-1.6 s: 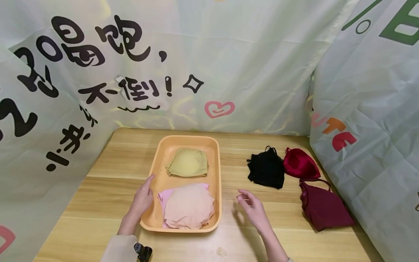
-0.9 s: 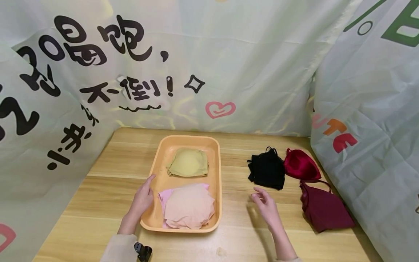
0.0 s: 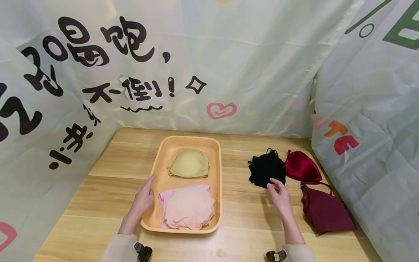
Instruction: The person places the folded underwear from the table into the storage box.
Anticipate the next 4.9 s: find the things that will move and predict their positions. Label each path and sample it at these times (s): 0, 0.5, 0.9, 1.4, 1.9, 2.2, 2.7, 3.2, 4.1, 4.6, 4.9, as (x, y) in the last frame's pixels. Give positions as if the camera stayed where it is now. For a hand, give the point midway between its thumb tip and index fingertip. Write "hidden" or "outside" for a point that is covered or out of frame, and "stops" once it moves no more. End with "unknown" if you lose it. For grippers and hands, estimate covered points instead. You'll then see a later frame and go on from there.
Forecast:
folded black bra: (267, 170) (267, 170) (267, 170) (267, 169) (266, 170) (265, 172) (261, 174) (256, 170) (244, 165) (230, 162) (220, 162)
right hand: (274, 183) (284, 175) (284, 169) (280, 170) (281, 171) (282, 172) (278, 171) (271, 168) (257, 163) (243, 160) (233, 160)

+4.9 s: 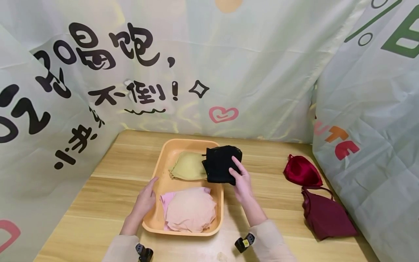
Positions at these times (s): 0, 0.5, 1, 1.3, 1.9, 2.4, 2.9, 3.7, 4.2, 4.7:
folded black bra: (222, 164) (204, 167) (196, 165) (197, 164) (196, 166) (193, 164) stops
right hand: (234, 163) (215, 166) (206, 164) (206, 164) (206, 166) (203, 165) (208, 166) (221, 169) (235, 175) (246, 179)

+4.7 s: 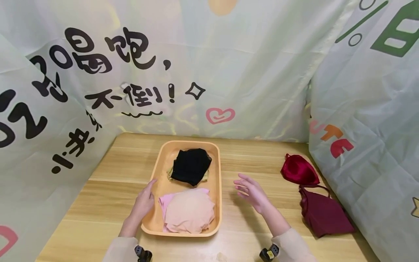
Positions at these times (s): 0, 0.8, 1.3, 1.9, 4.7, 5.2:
folded matte plum bra: (325, 213) (325, 213) (325, 213) (325, 213) (315, 212) (311, 209)
right hand: (243, 178) (264, 180) (277, 182) (302, 183) (338, 211) (339, 209)

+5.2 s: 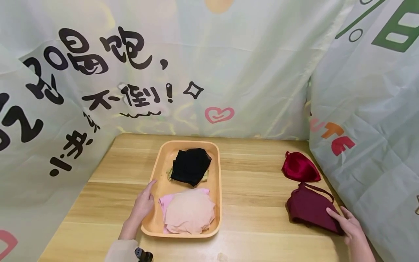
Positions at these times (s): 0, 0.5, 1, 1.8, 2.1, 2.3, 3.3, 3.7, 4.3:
folded matte plum bra: (312, 208) (311, 206) (308, 202) (281, 192) (268, 190) (254, 189) (210, 197) (199, 202) (192, 204)
right hand: (340, 208) (334, 205) (333, 203) (304, 189) (290, 186) (277, 183) (232, 186) (220, 191) (212, 192)

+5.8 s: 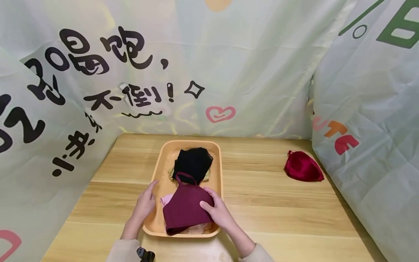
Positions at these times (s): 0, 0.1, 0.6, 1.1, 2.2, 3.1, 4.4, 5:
right hand: (204, 196) (204, 197) (205, 200) (214, 198) (257, 179) (283, 173) (309, 178) (313, 177)

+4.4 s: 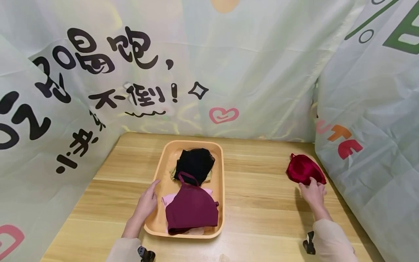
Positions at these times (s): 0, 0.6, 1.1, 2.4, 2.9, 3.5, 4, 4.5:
folded red satin bra: (305, 170) (305, 169) (304, 170) (297, 182) (294, 181) (291, 180) (283, 176) (269, 167)
right hand: (311, 182) (315, 181) (317, 169) (311, 179) unknown

